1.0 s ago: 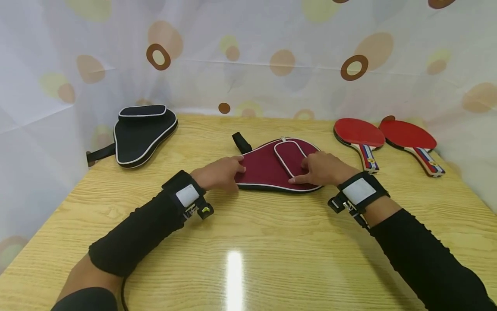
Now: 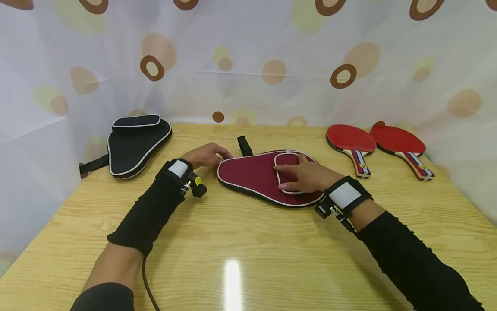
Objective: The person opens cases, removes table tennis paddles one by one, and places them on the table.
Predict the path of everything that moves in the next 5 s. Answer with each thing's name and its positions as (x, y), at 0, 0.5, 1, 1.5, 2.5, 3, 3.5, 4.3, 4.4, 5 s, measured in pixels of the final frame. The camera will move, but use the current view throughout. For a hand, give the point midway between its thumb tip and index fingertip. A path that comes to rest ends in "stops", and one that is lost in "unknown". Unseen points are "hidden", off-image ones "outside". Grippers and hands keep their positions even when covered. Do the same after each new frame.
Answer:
left hand: (235, 162) (244, 161) (270, 201) (272, 203) (264, 183) (270, 186) (268, 185) (268, 185) (269, 186) (280, 206)
right hand: (283, 176) (285, 189) (280, 188) (289, 185) (290, 180) (286, 184) (282, 185) (286, 202) (288, 206) (290, 207)

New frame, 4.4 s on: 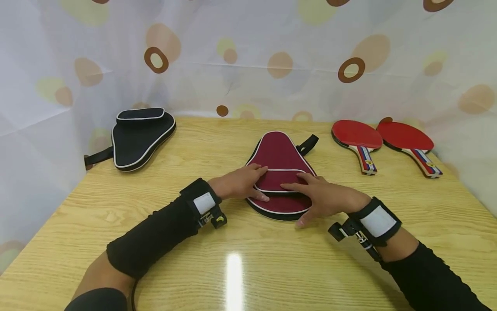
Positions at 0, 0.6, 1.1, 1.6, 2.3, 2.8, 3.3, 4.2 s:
maroon paddle case: (280, 174) (278, 173) (276, 163) (275, 152) (272, 145) (272, 145) (258, 144) (227, 142)
left hand: (273, 182) (285, 202) (281, 189) (278, 176) (275, 167) (279, 164) (263, 164) (230, 162)
right hand: (292, 202) (294, 203) (290, 189) (289, 177) (287, 167) (289, 164) (291, 165) (301, 161)

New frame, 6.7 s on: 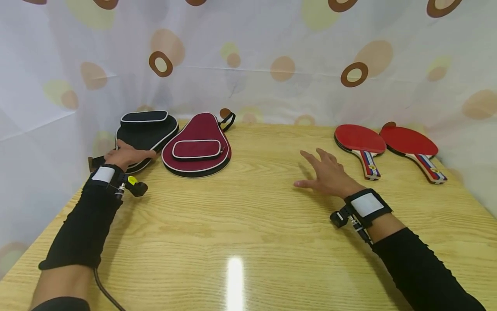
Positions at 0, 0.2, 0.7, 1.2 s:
black paddle case: (144, 138) (143, 138) (138, 124) hidden
left hand: (147, 148) (144, 149) (140, 137) unknown

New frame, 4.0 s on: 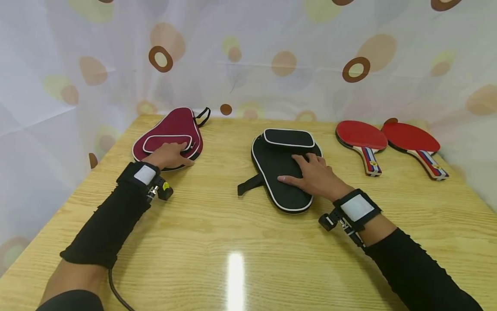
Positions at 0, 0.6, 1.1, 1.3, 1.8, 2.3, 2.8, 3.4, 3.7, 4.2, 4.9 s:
maroon paddle case: (171, 140) (150, 140) (137, 140) stops
black paddle case: (286, 166) (286, 166) (286, 166) (286, 166) (286, 165) (287, 162) (285, 155) (284, 150) (283, 150) (279, 149) (272, 149)
left hand: (198, 152) (178, 152) (167, 152) (164, 153) (232, 161) (291, 190) (288, 181) (285, 174) (276, 171) stops

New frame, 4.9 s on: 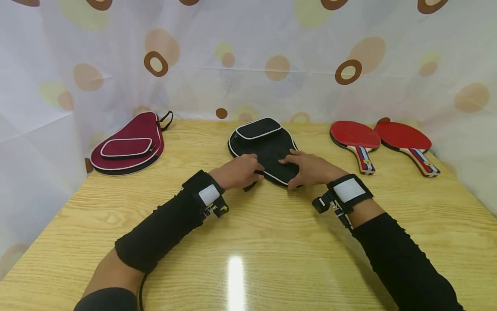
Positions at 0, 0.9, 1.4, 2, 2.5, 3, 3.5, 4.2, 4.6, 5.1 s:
black paddle case: (267, 150) (263, 153) (262, 153) (260, 156) (259, 157) (258, 158) (259, 157) stops
left hand: (269, 174) (247, 146) (245, 150) (245, 153) (237, 159) (228, 182) (228, 183) (229, 178) (229, 179) (233, 181)
right hand: (288, 173) (295, 171) (297, 170) (302, 163) (299, 160) (294, 159) (277, 155) (241, 148) (242, 149) (249, 153)

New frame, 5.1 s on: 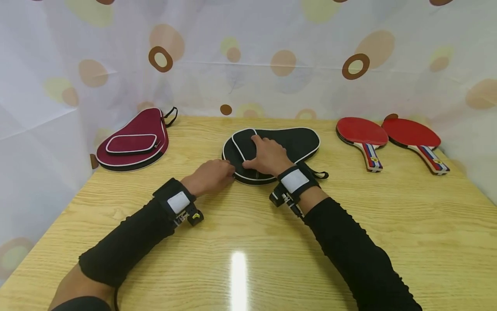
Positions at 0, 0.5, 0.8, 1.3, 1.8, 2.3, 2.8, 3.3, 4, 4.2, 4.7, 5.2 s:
left hand: (237, 178) (240, 181) (242, 182) (245, 185) (245, 186) (256, 189) (266, 190) (267, 192) (259, 187) (257, 186) stops
right hand: (253, 150) (263, 155) (269, 159) (281, 159) (284, 158) (270, 153) (269, 160) (274, 166) (285, 169) (286, 169) (286, 164) (291, 152)

